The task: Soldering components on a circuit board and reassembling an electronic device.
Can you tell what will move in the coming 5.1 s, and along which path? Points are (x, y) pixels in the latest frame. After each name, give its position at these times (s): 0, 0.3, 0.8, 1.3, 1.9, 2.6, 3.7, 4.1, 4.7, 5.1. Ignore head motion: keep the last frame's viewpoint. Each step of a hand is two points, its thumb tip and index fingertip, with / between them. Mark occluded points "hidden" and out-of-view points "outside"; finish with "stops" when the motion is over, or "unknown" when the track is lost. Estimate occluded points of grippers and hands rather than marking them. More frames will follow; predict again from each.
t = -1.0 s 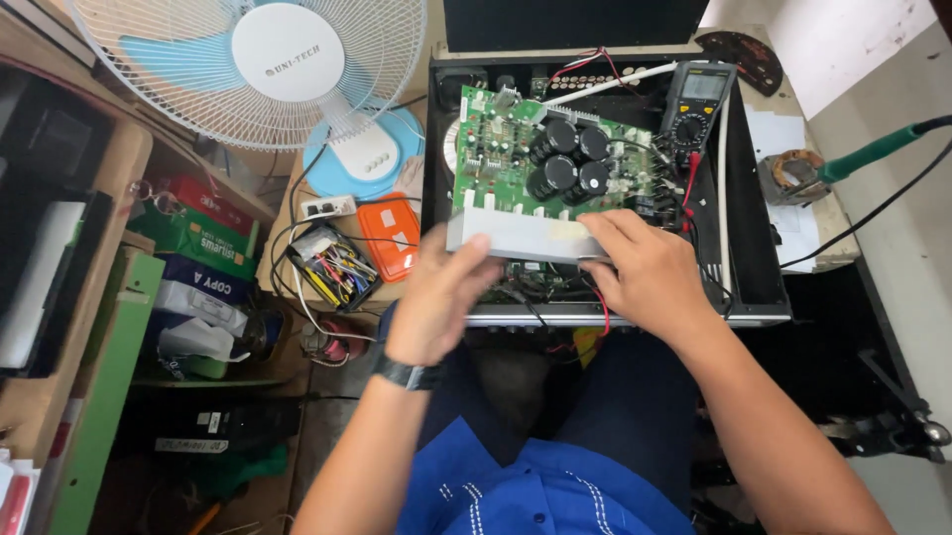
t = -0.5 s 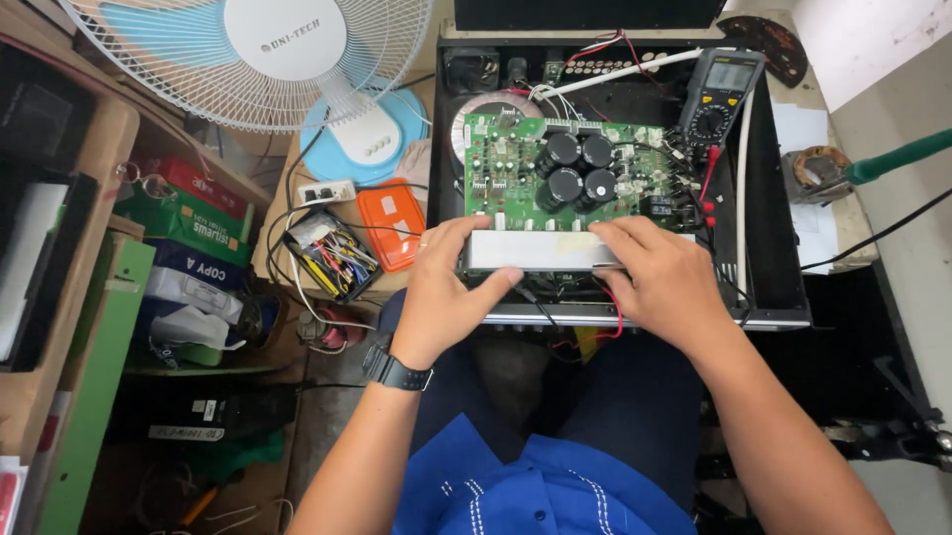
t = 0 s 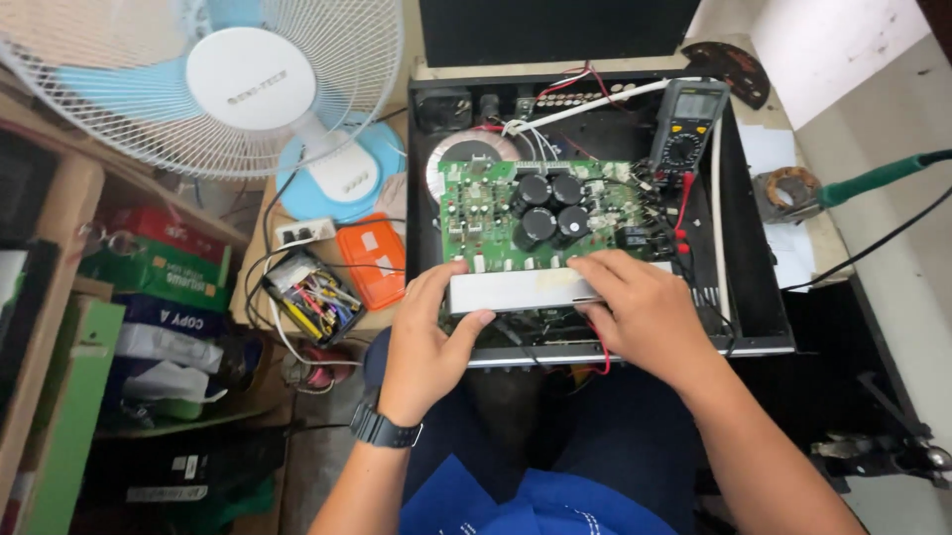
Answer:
right hand: (582, 306)/(573, 268) (588, 306)/(576, 267) (579, 323)/(574, 266) (526, 183)/(510, 180) (512, 203)/(510, 199) stops

